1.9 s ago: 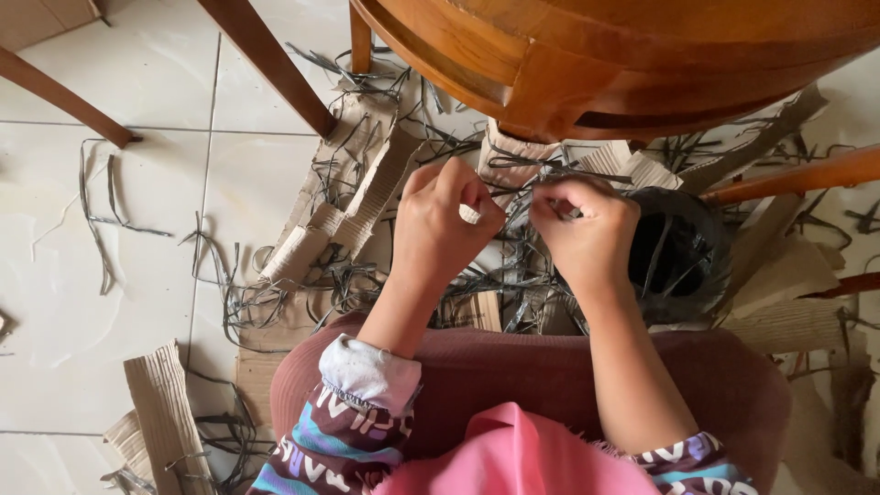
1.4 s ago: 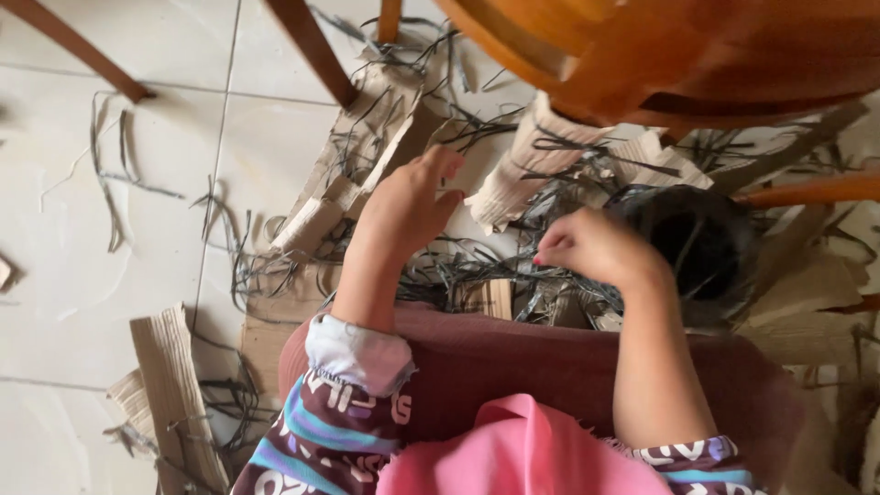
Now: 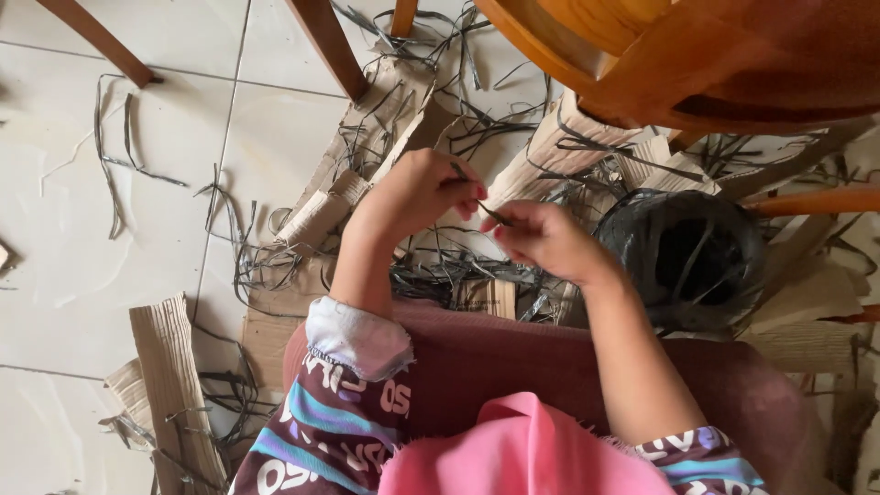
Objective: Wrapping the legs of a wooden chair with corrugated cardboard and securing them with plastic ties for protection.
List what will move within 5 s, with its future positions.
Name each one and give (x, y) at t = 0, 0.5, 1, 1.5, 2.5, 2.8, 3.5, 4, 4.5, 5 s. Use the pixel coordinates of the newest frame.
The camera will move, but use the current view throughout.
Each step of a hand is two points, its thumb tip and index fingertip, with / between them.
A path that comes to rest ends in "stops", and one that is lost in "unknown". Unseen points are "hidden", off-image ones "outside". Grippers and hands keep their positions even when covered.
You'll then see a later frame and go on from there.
black plastic tie: (484, 208) (616, 174) (539, 181) (520, 219) (521, 214) (521, 198) (515, 210) (527, 195) (543, 199) (550, 196)
left hand: (477, 192)/(481, 197) (469, 191)/(478, 165) (508, 165)/(521, 149) (512, 222)/(508, 232) (515, 219)/(521, 217) (508, 194)/(515, 191) (514, 224)/(516, 226) (492, 190)/(495, 207) (533, 205)/(535, 223) (539, 197)/(539, 207)
right hand: (495, 235)/(488, 232) (628, 189)/(632, 180) (573, 181)/(572, 192) (542, 233)/(538, 236) (531, 213)/(523, 220) (528, 210)/(516, 209) (522, 217)/(515, 216) (566, 202)/(561, 202) (561, 190)/(560, 190) (573, 188)/(570, 191)

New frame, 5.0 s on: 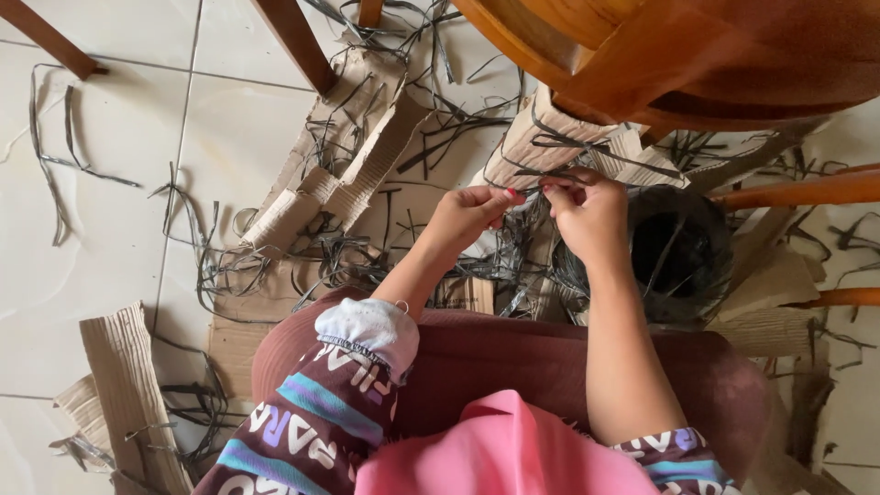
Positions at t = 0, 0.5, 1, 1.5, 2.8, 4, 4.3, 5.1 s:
black plastic tie: (527, 193) (529, 195) (528, 192) (528, 199) (522, 196) (511, 203) (509, 200) (515, 198)
left hand: (515, 194)/(516, 204) (515, 196)/(517, 211) (513, 205)/(516, 199) (525, 200)/(518, 196) (520, 204)/(518, 205) (509, 209)/(508, 212) (511, 214)/(508, 215) (515, 207)/(511, 203)
right hand: (549, 184)/(546, 187) (542, 193)/(541, 190) (542, 179)/(541, 180) (545, 209)/(543, 203) (525, 195)/(530, 199) (520, 204)/(515, 196) (517, 206)/(517, 197) (513, 207)/(511, 201)

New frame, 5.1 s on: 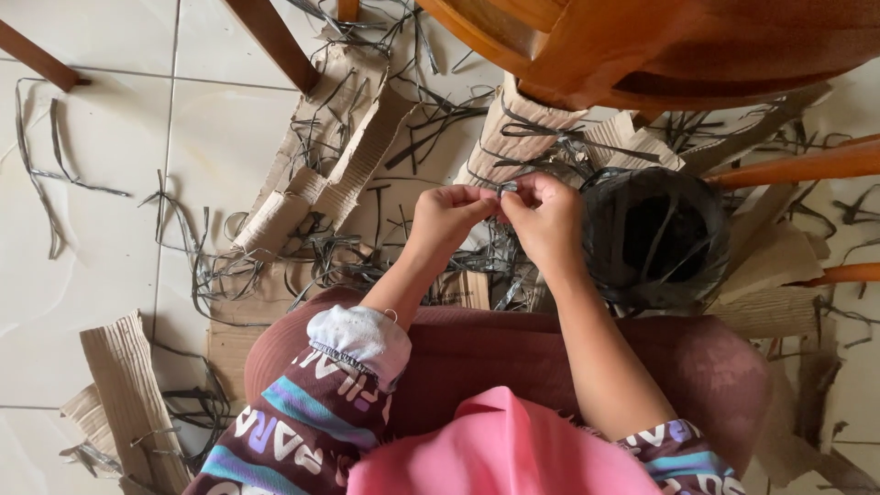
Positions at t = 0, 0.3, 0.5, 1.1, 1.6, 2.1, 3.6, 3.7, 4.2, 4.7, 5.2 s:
black plastic tie: hidden hidden hidden hidden hidden hidden hidden (490, 223) (485, 202) (593, 172) (501, 186)
left hand: (502, 198)/(498, 194) (497, 199)/(498, 201) (497, 196)/(499, 209) (499, 199)/(497, 201) (483, 205)/(482, 207) (471, 213)/(475, 219) (414, 167)/(444, 167) (420, 172)/(443, 170) (446, 218)/(458, 232) (441, 170)/(433, 153) (461, 170)/(468, 154)
right hand: (501, 198)/(499, 192) (501, 199)/(497, 192) (516, 194)/(505, 186) (505, 199)/(508, 192) (500, 191)/(498, 196) (492, 210)/(495, 213) (462, 239)/(471, 234) (461, 242)/(467, 248) (527, 204)/(520, 199) (616, 164)/(610, 171) (536, 173)/(528, 165)

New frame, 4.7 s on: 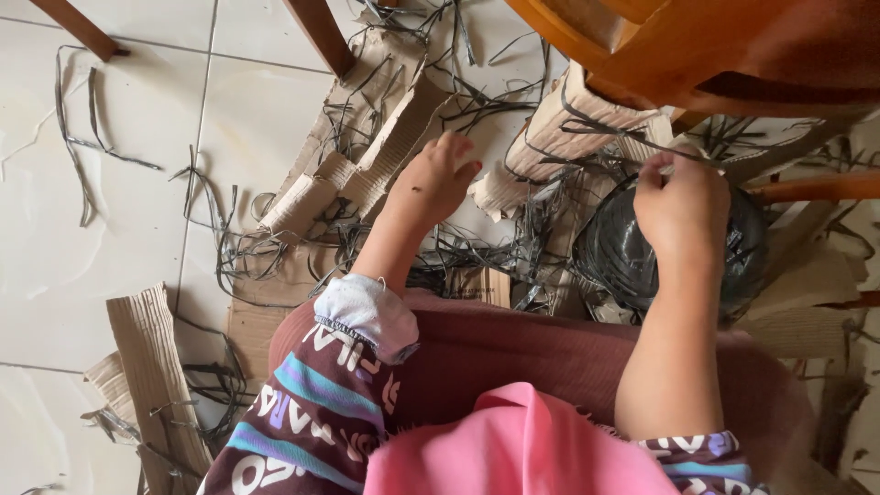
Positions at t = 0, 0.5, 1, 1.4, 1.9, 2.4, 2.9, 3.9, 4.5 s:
black plastic tie: (633, 176) (533, 184) (521, 195) (528, 218) (522, 220) (521, 215) (510, 211) (499, 202) (498, 197)
left hand: (476, 164)/(468, 146) (494, 165)/(502, 150) (500, 207)/(497, 204) (535, 224)/(524, 226) (518, 220)/(527, 213) (512, 221)/(523, 220) (508, 229)/(509, 232) (487, 181)/(456, 151) (477, 174)/(488, 191)
right hand: (658, 170)/(651, 177) (569, 174)/(561, 165) (544, 197)/(542, 216) (537, 231)/(541, 242) (541, 233)/(529, 241) (527, 221)/(533, 196) (521, 217)/(515, 205) (511, 215)/(497, 218) (511, 217)/(514, 199)

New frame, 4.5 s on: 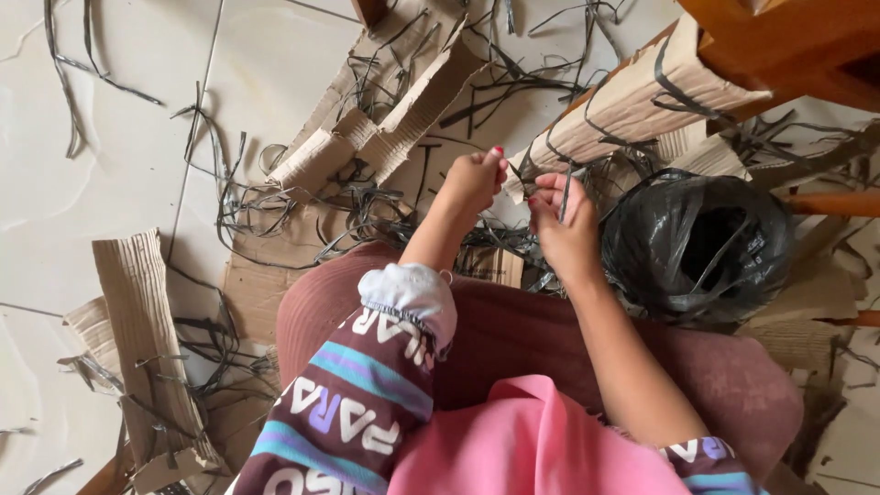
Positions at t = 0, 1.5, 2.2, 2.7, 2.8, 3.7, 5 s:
black plastic tie: (521, 177) (524, 174) (516, 178) (517, 177) (517, 176) (515, 168) (519, 159)
left hand: (500, 151)/(508, 170) (533, 165)/(527, 153) (520, 172)/(523, 160) (522, 173)/(521, 158) (521, 170)/(518, 161) (506, 177)/(501, 169) (502, 182)/(499, 182)
right hand: (534, 199)/(541, 181) (523, 197)/(518, 202) (503, 202)/(501, 195) (502, 205)/(501, 197) (500, 203)/(497, 197) (512, 183)/(520, 170) (514, 159)/(525, 161)

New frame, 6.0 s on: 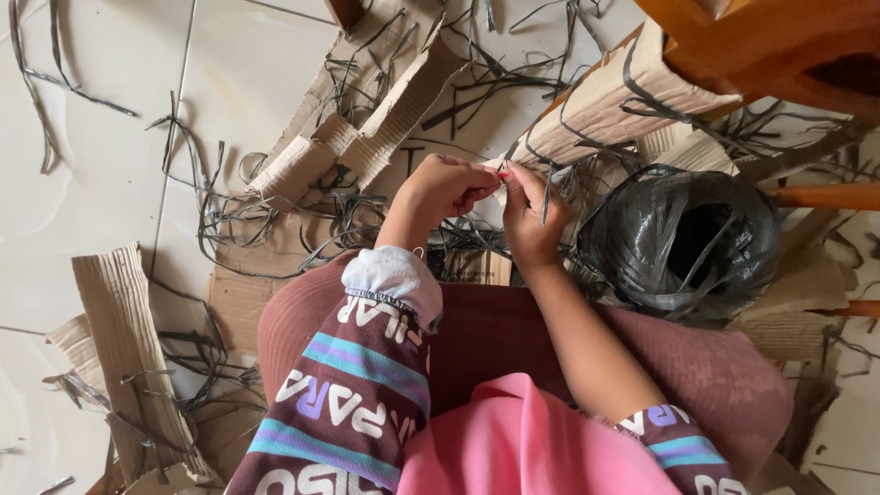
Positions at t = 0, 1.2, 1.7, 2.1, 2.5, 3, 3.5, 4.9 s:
black plastic tie: (505, 164) (502, 168) (499, 166) (508, 164) (508, 165) (503, 184) (503, 177) (510, 166)
left hand: (493, 181)/(488, 180) (495, 176)/(498, 175) (497, 181)/(496, 177) (512, 169)/(505, 159) (508, 178)/(505, 168) (500, 177)/(496, 173) (502, 160)/(500, 158) (502, 172)/(502, 168)
right hand: (506, 169)/(506, 165) (502, 176)/(496, 174) (496, 176)/(499, 173) (517, 181)/(518, 179) (509, 183)/(510, 179) (523, 171)/(509, 185) (515, 182)/(509, 184) (508, 176)/(513, 173)

